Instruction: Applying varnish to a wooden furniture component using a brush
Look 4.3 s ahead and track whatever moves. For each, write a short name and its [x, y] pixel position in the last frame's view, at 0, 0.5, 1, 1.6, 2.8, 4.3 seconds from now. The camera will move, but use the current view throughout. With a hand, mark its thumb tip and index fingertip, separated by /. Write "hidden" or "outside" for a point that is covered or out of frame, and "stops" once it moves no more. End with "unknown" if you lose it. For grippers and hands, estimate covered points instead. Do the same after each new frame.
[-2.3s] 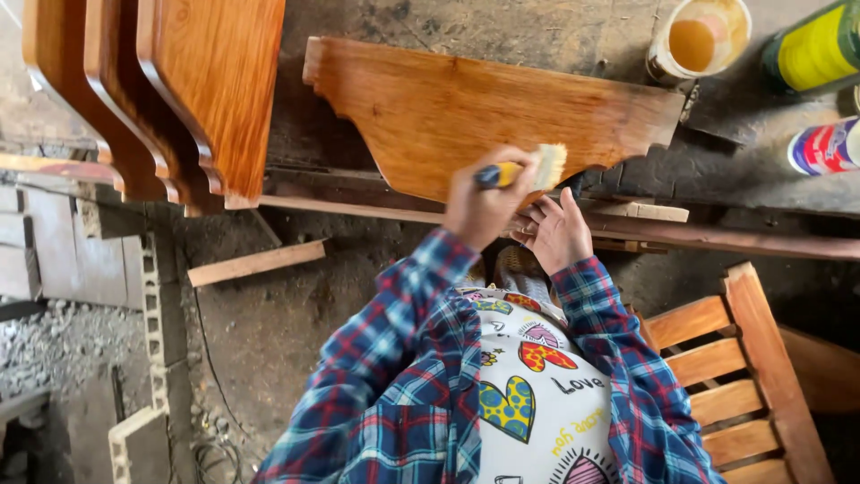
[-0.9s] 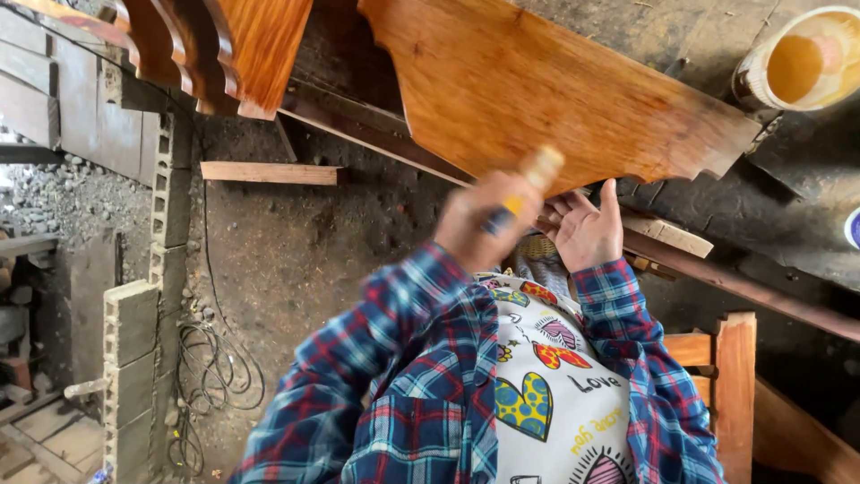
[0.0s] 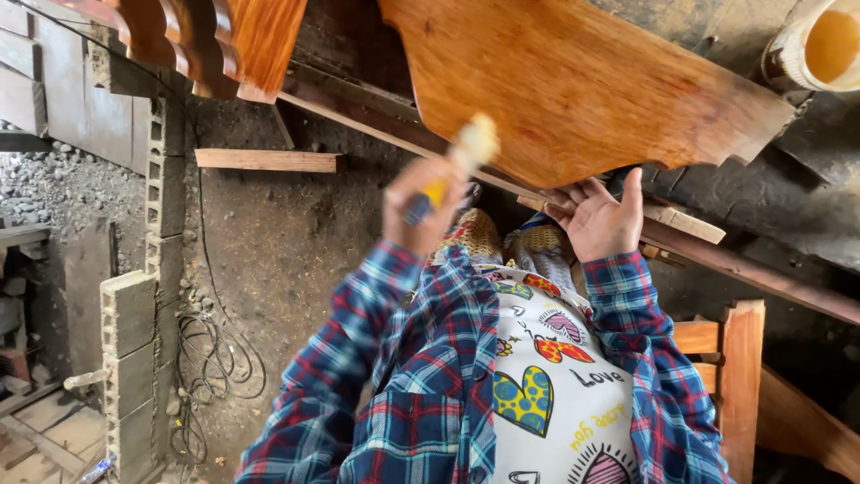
paintbrush with yellow and black handle: [450, 171] [511, 192] [554, 102] [665, 57] [723, 61] [760, 142]
curved varnished wooden panel: [571, 87] [571, 87] [571, 87] [603, 76] [589, 76] [582, 78]
left hand: [461, 180]/[458, 177] [522, 206]/[514, 195] [561, 96]/[562, 95] [689, 44]/[669, 55] [744, 43]/[721, 50] [780, 144]/[756, 146]
right hand: [642, 178]/[571, 171] [641, 180]/[573, 175] [667, 186]/[617, 184] [765, 151]/[738, 152] [735, 157]/[724, 146] [734, 154]/[729, 142]

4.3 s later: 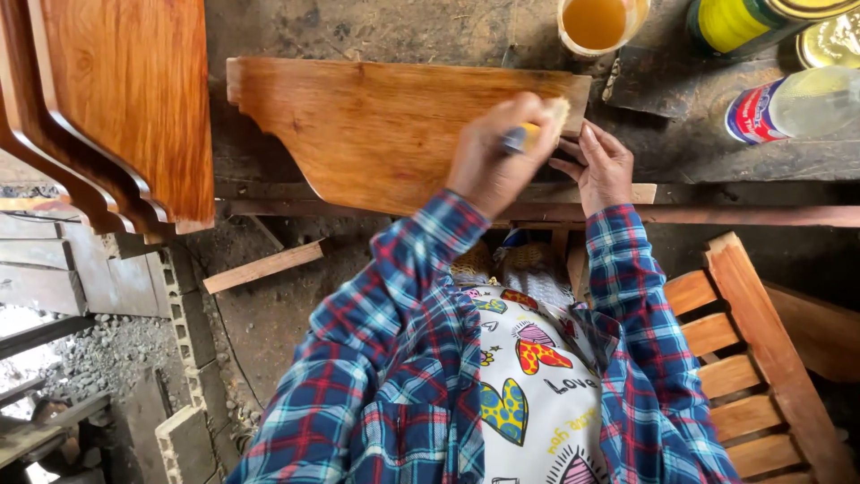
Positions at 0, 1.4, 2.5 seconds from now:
paintbrush with yellow and black handle: [537, 128] [466, 158] [428, 160]
left hand: [554, 124]/[536, 132] [465, 148]/[462, 152] [437, 153]/[438, 154]

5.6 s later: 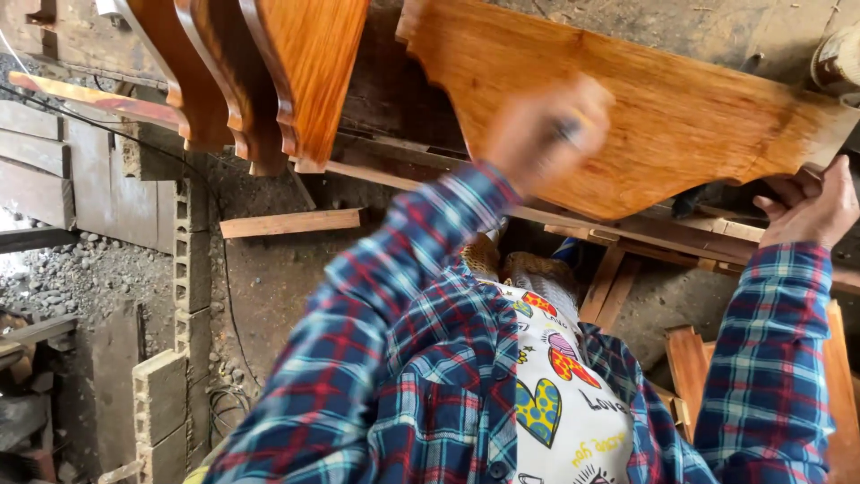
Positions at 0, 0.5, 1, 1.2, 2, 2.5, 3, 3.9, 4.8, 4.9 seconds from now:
paintbrush with yellow and black handle: [578, 118] [431, 83] [690, 141] [647, 121] [611, 101] [436, 39] [823, 144] [602, 27] [352, 69] [362, 77]
curved varnished wooden panel: [618, 118] [610, 110] [600, 109] [605, 115] [610, 123] [605, 121] [588, 119] [604, 120] [598, 114] [598, 114]
left hand: [587, 116]/[570, 120] [447, 78]/[443, 87] [717, 136]/[699, 143] [659, 104]/[645, 108] [615, 72]/[587, 96] [448, 17]/[435, 33] [847, 137]/[809, 147] [611, 11]/[576, 21] [351, 40]/[353, 60] [364, 48]/[363, 67]
right hand: [842, 161]/[805, 168] [841, 156]/[807, 157] [832, 154]/[804, 171] [831, 157]/[800, 174] [826, 161]/[804, 163] [832, 159]/[802, 167] [830, 158]/[791, 166] [827, 156]/[791, 166] [831, 154]/[816, 161] [827, 156]/[848, 146]

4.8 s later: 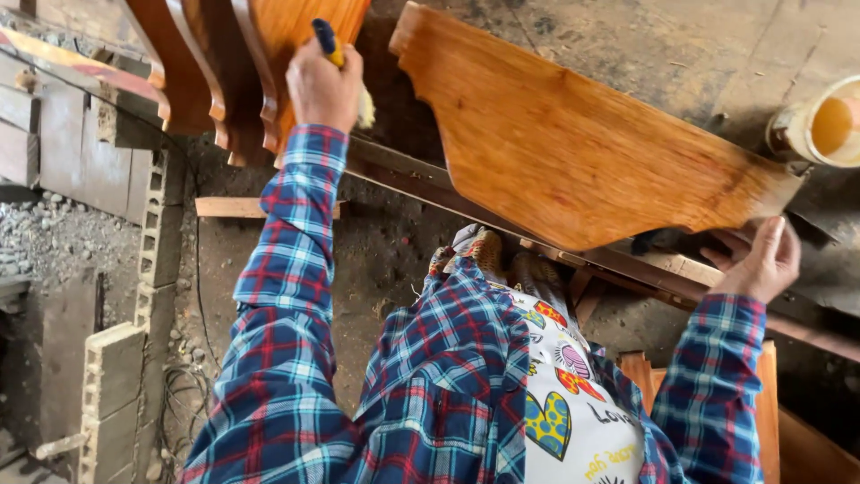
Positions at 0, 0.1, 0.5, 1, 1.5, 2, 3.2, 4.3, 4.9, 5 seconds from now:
paintbrush with yellow and black handle: [344, 74] [353, 83] [368, 89] [380, 105] [387, 102] [385, 118] [404, 70] [407, 25] [404, 39] [402, 49]
curved varnished wooden panel: [578, 151] [578, 151] [560, 153] [565, 153] [585, 150] [578, 159] [579, 140] [591, 116] [589, 99] [584, 104]
left hand: [346, 46]/[346, 66] [359, 55]/[356, 73] [373, 56]/[364, 67] [390, 64]/[391, 73] [387, 63]/[394, 71] [378, 80]/[400, 70] [416, 35]/[431, 9] outside [419, 5]/outside [416, 17]/outside
right hand: [778, 216]/[766, 219] [774, 217]/[793, 210] [736, 238]/[757, 196] [767, 212]/[768, 185] [762, 218]/[774, 185] [761, 230]/[764, 203] [736, 234]/[757, 199] [748, 248]/[740, 223] [748, 247]/[745, 237] [748, 247]/[746, 228]

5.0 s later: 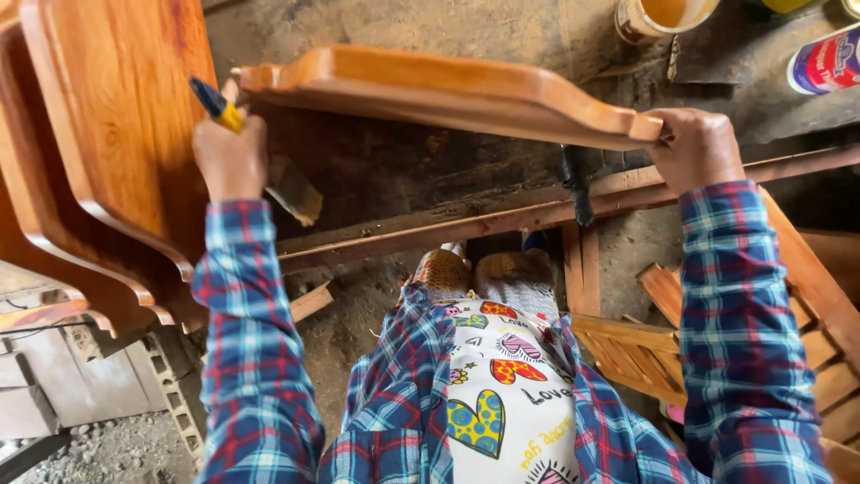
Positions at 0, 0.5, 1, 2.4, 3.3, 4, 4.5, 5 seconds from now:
paintbrush with yellow and black handle: [259, 155] [377, 233] [753, 135] [844, 100] [741, 26] [780, 42] [752, 147] [710, 55]
curved varnished wooden panel: [450, 97] [444, 85] [445, 85] [476, 89] [460, 84] [456, 83] [461, 90] [466, 95]
left hand: [252, 123]/[242, 86] [367, 194]/[388, 196] [810, 95]/[790, 92] outside/[828, 104] [740, 20]/[722, 40] [755, 40]/[780, 48] [769, 126]/[777, 140] [740, 54]/[700, 69]
right hand: [656, 135]/[644, 121] [638, 138]/[637, 113] [633, 142]/[636, 116] [660, 129]/[662, 138] [646, 143]/[643, 122] [644, 143]/[643, 122] [638, 138]/[642, 129] [644, 138]/[644, 118]

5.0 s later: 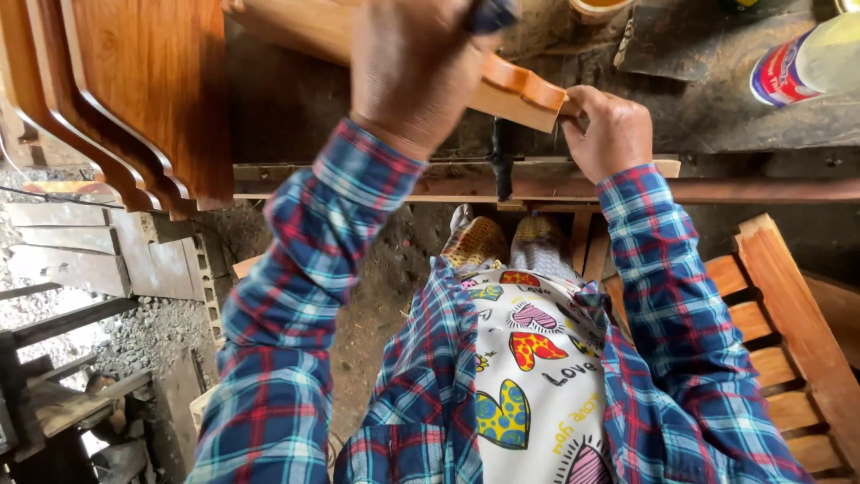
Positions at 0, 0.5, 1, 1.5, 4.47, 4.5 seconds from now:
paintbrush with yellow and black handle: [486, 19] [505, 50] [488, 56] [463, 84] [563, 17] [565, 16]
left hand: [516, 22]/[481, 32] [533, 34]/[521, 23] [539, 44]/[525, 38] [481, 76]/[471, 63] unknown

